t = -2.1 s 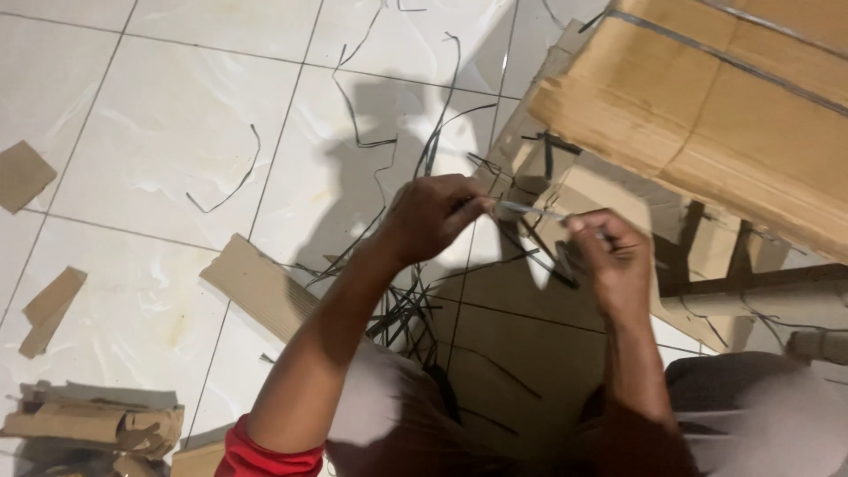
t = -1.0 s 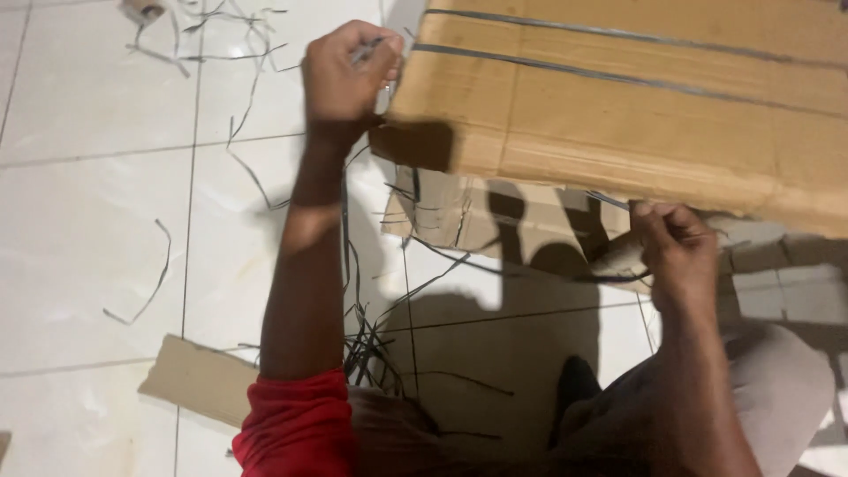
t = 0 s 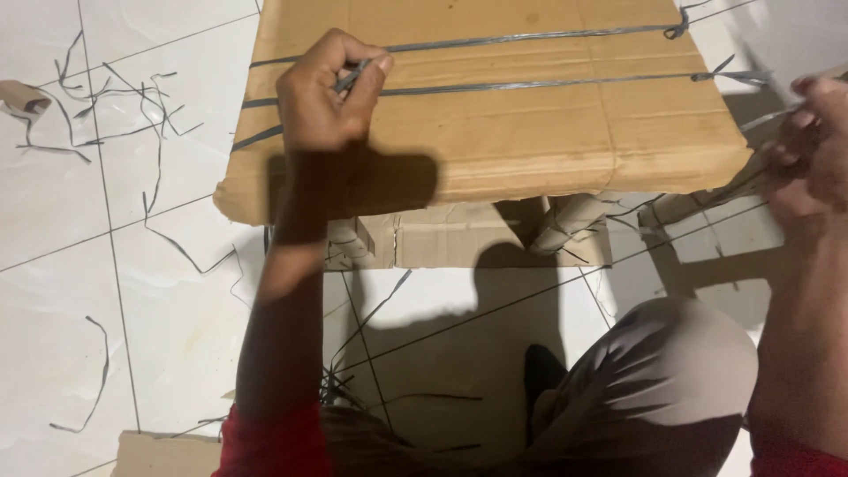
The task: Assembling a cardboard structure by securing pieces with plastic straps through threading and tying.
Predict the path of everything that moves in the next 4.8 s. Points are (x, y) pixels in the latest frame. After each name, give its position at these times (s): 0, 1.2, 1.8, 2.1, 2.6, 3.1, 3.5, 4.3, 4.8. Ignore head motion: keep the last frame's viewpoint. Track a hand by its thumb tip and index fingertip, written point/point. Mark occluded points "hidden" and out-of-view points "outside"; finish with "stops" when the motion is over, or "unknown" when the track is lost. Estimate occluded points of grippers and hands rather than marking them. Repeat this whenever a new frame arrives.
single dark plastic strap: (265, 134) (390, 145) (454, 143) (447, 144) (407, 160) (412, 161) (431, 148) (444, 154) (436, 155)
left hand: (387, 61)/(383, 69) (587, 126)/(594, 125) (744, 107)/(763, 89) (730, 113)/(749, 77) (708, 126)/(740, 75) (698, 109)/(747, 40) (716, 111)/(742, 96) (725, 119)/(720, 119) (700, 114)/(694, 110)
right hand: (817, 91)/(808, 86) (793, 117)/(795, 130) (763, 116)/(761, 114) (761, 119)/(774, 113) (736, 142)/(741, 140) (732, 127)/(730, 123) (743, 130)/(732, 140) (731, 122)/(729, 129) (714, 128)/(711, 135)

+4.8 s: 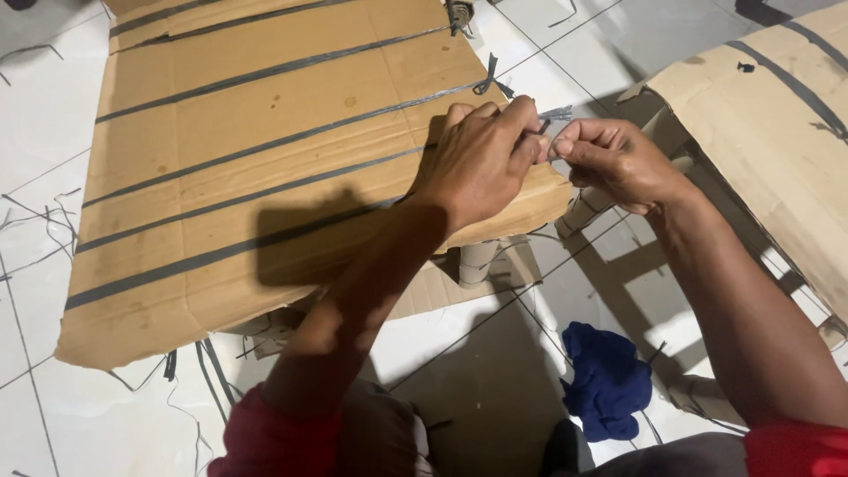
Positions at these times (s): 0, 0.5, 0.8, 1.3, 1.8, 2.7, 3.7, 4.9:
left hand: (533, 145)/(529, 141) (551, 154)/(544, 145) (552, 154)/(538, 151) (531, 148)/(527, 145) (532, 143)/(528, 145) (519, 162)/(525, 159) (522, 141)/(546, 92) (520, 152)/(544, 84)
right hand: (560, 148)/(561, 154) (569, 166)/(559, 169) (573, 156)/(569, 165) (563, 154)/(563, 175) (568, 160)/(568, 157) (560, 165)/(560, 162) (545, 166)/(554, 173) (549, 163)/(553, 164)

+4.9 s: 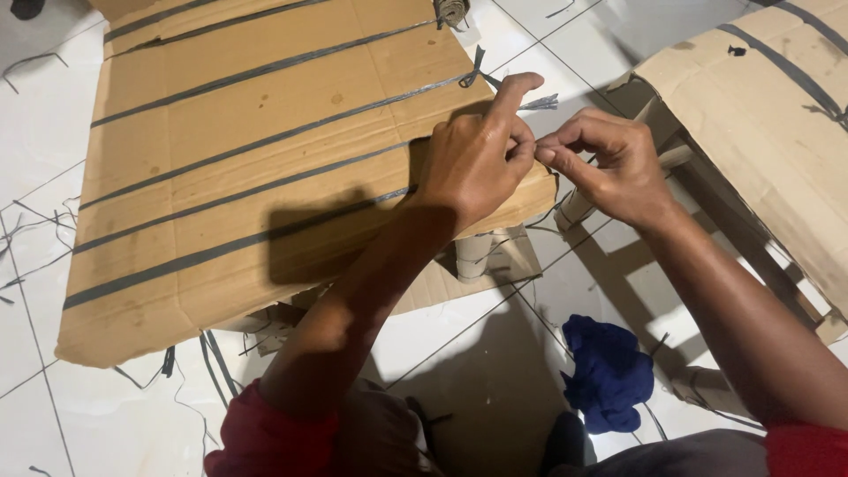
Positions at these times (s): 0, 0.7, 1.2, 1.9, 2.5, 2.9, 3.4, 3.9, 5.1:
cardboard chair with strapped seat: (292, 156) (292, 156) (292, 156) (292, 156) (292, 156) (292, 156) (292, 156) (277, 161) (253, 163)
left hand: (513, 147)/(534, 77) (527, 164)/(524, 157) (523, 153)/(521, 156) (506, 156)/(510, 142) (504, 162)/(512, 151) (500, 153)/(510, 143) (365, 246)/(359, 232) (311, 227)/(309, 234) (64, 316)/(35, 283)
right hand: (543, 157)/(547, 158) (547, 144)/(549, 157) (559, 149)/(563, 158) (587, 124)/(585, 136) (567, 126)/(570, 145) (572, 125)/(569, 134) (525, 143)/(514, 98) (522, 150)/(507, 101) (493, 155)/(507, 114)

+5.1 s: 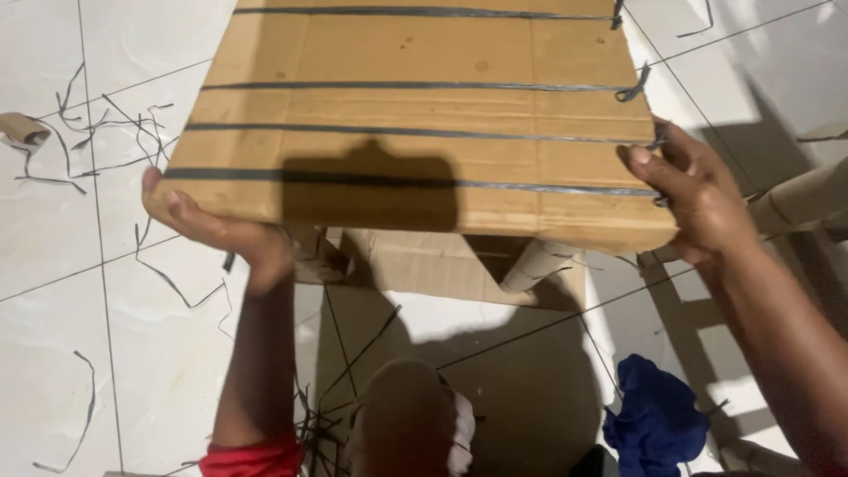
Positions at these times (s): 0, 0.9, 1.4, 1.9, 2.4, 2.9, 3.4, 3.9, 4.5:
cardboard chair with strapped seat: (417, 99) (421, 98) (432, 99) (422, 76) (424, 84) (396, 85) (364, 163) stops
bunch of long dark plastic straps: (306, 298) (306, 298) (306, 298) (306, 298) (306, 298) (306, 298) (306, 298) (306, 298) (228, 320)
left hand: (177, 201)/(153, 163) (395, 185)/(301, 183) (420, 158)/(335, 157) (322, 107)/(297, 94) (290, 96)/(273, 83) (324, 203)/(311, 167) (383, 272)/(384, 266) (335, 338)/(318, 327) (297, 352)/(302, 360)
right hand: (634, 158)/(648, 122) (599, 106)/(595, 104) (608, 110)/(590, 111) (519, 127)/(519, 120) (496, 133)/(494, 129) (498, 151)/(494, 144) (440, 278)/(440, 284) (429, 304)/(424, 298) (448, 329)/(438, 340)

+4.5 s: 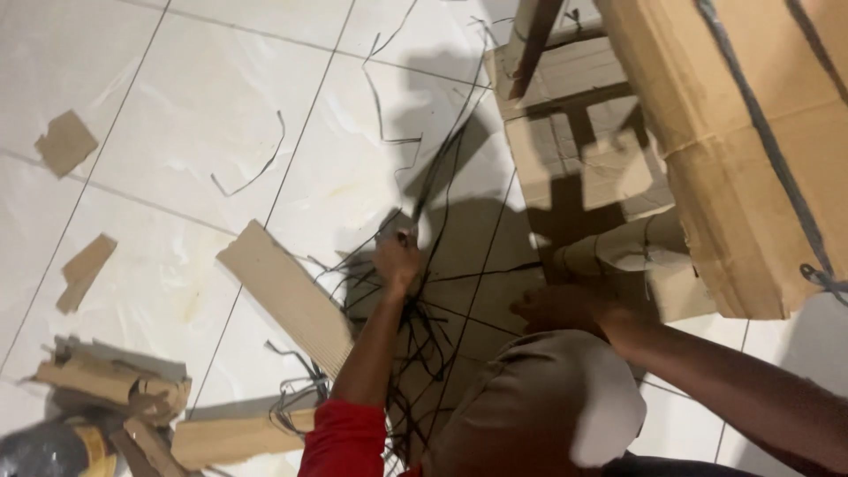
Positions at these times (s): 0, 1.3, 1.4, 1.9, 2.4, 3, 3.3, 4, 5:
bunch of long dark plastic straps: (435, 179) (337, 174) (337, 180) (406, 109) (385, 193) (403, 194) (396, 199) (396, 220) (402, 191)
tangle of dark strap offcuts: (398, 305) (398, 305) (398, 305) (398, 305) (398, 305) (398, 305) (398, 305) (384, 347) (329, 304)
left hand: (411, 233)/(410, 243) (143, 175)/(141, 167) (151, 179)/(148, 170) (289, 180)/(297, 167) (393, 183)/(406, 172) (439, 205)/(458, 207) (389, 188)/(408, 199) (374, 357)/(367, 345) (325, 293)/(288, 295)
right hand: (553, 318)/(535, 319) (490, 169)/(484, 170) (489, 172)/(485, 165) (500, 182)/(490, 198) (453, 212)/(451, 221) (472, 250)/(478, 253) (472, 236)/(487, 257) (446, 273)/(450, 286) (463, 232)/(455, 244)

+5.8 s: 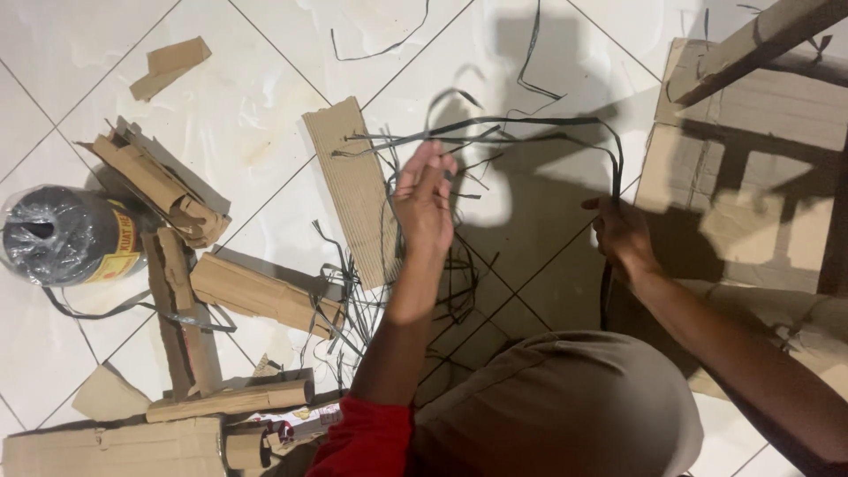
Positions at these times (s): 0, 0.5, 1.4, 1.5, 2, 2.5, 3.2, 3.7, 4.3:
bunch of long dark plastic straps: (570, 126) (572, 121) (564, 130) (561, 128) (533, 129) (523, 135) (542, 106) (547, 122) (554, 126)
tangle of dark strap offcuts: (444, 212) (435, 205) (425, 190) (427, 190) (437, 228) stops
loose dark plastic strap: hidden hidden hidden hidden (361, 270) (358, 271) (534, 222) (475, 160) (536, 219)
left hand: (436, 158)/(425, 141) (511, 274)/(521, 260) (409, 193)/(388, 173) (417, 211)/(409, 192) (368, 281)/(366, 279) (362, 273)/(363, 284) (508, 182)/(520, 188) (302, 21)/(324, 37) (505, 165)/(497, 131)
right hand: (608, 200)/(587, 206) (615, 200)/(594, 209) (606, 208)/(588, 214) (602, 215)/(585, 215) (545, 212)/(531, 227) (531, 217)/(519, 232) (564, 209)/(558, 225) (615, 234)/(611, 240) (598, 233)/(604, 240)

